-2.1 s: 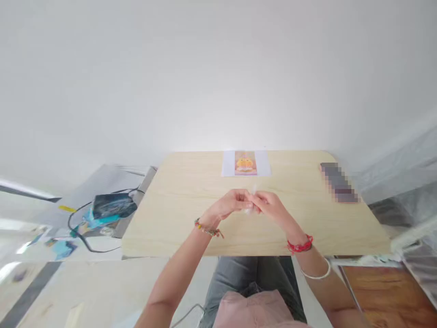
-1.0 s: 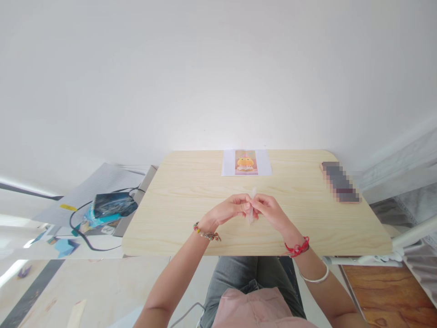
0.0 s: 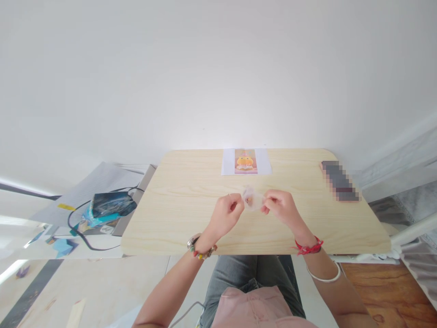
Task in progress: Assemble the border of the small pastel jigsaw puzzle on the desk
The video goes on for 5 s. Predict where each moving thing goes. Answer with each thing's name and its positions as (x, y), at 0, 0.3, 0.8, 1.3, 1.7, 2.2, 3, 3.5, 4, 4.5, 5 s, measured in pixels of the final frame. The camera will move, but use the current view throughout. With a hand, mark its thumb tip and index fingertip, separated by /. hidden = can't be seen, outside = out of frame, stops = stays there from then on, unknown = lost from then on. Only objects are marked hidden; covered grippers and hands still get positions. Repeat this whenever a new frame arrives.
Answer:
translucent plastic zip bag: (252, 199) (258, 203) (249, 202) (244, 197) (246, 197) (243, 199) (240, 195) (234, 194) (234, 192) (239, 192) (209, 184)
bunch of small pastel jigsaw pieces: (249, 200) (260, 210) (258, 207) (256, 205) (255, 204) (257, 205) (257, 200) (254, 201) stops
left hand: (242, 200)/(238, 212) (261, 225)/(258, 188) (239, 212)/(243, 194) (236, 203)/(243, 194) (236, 200)/(244, 191) (234, 199)/(242, 191) (231, 198)/(238, 188) (227, 196)/(236, 186) (225, 193)/(236, 184) (227, 189)/(244, 183) (208, 193)/(204, 176)
right hand: (266, 203)/(266, 209) (265, 203)/(267, 211) (262, 203)/(264, 208) (276, 203)/(279, 213) (274, 202)/(277, 213) (274, 202)/(276, 212) (275, 202)/(278, 212) (274, 202)/(277, 212) (274, 202)/(277, 212) (275, 202)/(278, 212) (272, 205)/(273, 210)

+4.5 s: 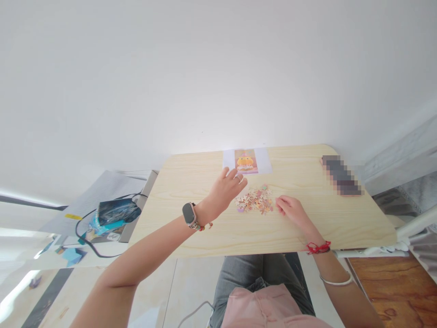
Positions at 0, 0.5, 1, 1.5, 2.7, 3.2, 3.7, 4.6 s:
translucent plastic zip bag: (241, 193) (211, 186) (240, 180) (252, 198) (241, 183) (196, 167) (184, 160) (185, 161)
left hand: (228, 190)/(245, 184) (210, 195)/(206, 179) (245, 194)/(233, 168) (250, 183)/(245, 189) (222, 188)/(226, 185) (191, 173)/(190, 172) (180, 165)/(174, 162) (244, 208)/(248, 196)
right hand: (277, 201)/(281, 211) (275, 204)/(275, 209) (254, 184)/(253, 183) (261, 186)/(266, 189) (257, 179)/(259, 181) (257, 177)/(255, 173) (285, 196)/(282, 193) (264, 199)/(258, 188)

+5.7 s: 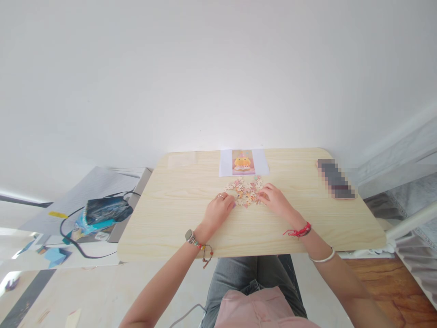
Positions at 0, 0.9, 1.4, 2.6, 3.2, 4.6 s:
left hand: (234, 203)/(234, 202) (254, 198)/(255, 196) (232, 202)/(234, 205) (213, 204)/(214, 202) (255, 202)/(255, 200) (243, 213)/(245, 207)
right hand: (259, 197)/(258, 197) (259, 198)/(255, 197) (258, 200)/(252, 196) (252, 193)/(250, 196) (259, 198)/(258, 199) (266, 204)/(264, 204)

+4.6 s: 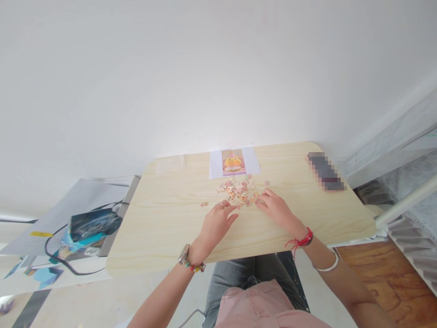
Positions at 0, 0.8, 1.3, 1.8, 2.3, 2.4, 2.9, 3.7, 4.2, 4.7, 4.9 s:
left hand: (235, 215)/(237, 209) (243, 207)/(243, 208) (265, 188)/(267, 189) (236, 215)/(238, 210) (244, 207)/(247, 204) (245, 207)/(248, 207) (246, 205)/(247, 207) (201, 203)/(204, 204) (212, 208)/(213, 204) (227, 210)/(227, 209) (231, 209)/(232, 209)
right hand: (258, 204)/(256, 204) (251, 207)/(251, 208) (273, 188)/(272, 190) (254, 209)/(252, 206) (251, 207)/(250, 208) (253, 208)/(251, 208) (257, 206)/(255, 208) (212, 199)/(214, 204) (257, 201)/(255, 203) (241, 206)/(244, 208) (242, 205)/(243, 208)

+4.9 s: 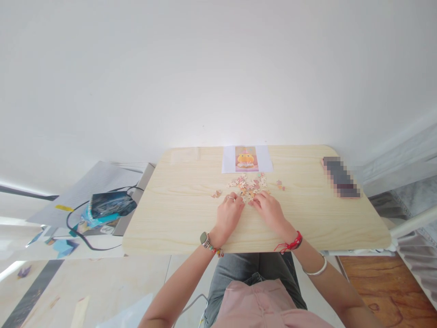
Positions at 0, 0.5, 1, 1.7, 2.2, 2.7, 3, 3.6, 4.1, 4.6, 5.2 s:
left hand: (241, 204)/(242, 204) (247, 201)/(249, 199) (231, 202)/(232, 202) (213, 198)/(213, 198) (244, 197)/(246, 195) (223, 197)/(224, 196) (213, 195)/(214, 194) (242, 200)/(244, 196) (249, 196)/(250, 193) (252, 193)/(251, 192) (247, 189)/(247, 194)
right hand: (252, 201)/(253, 204) (257, 198)/(255, 202) (241, 200)/(240, 203) (244, 194)/(242, 197) (254, 196)/(253, 191) (228, 195)/(231, 196) (220, 193)/(222, 194) (258, 195)/(256, 189) (258, 192)/(254, 193) (258, 191)/(253, 189) (257, 191)/(251, 189)

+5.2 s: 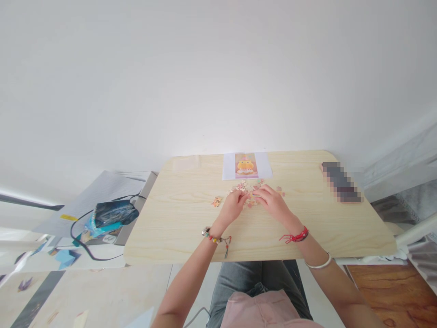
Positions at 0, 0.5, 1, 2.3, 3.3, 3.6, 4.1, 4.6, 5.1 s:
left hand: (247, 196)/(247, 201) (220, 204)/(221, 204) (211, 202)/(212, 201) (259, 201)/(258, 197) (215, 202)/(217, 205) (209, 201)/(211, 204) (242, 211)/(243, 210) (252, 204)/(253, 206) (245, 202)/(244, 203)
right hand: (257, 197)/(251, 195) (227, 201)/(227, 203) (221, 199)/(220, 194) (262, 198)/(258, 197) (227, 199)/(228, 204) (221, 195)/(223, 201) (265, 204)/(261, 204) (262, 199)/(260, 204) (253, 197)/(250, 199)

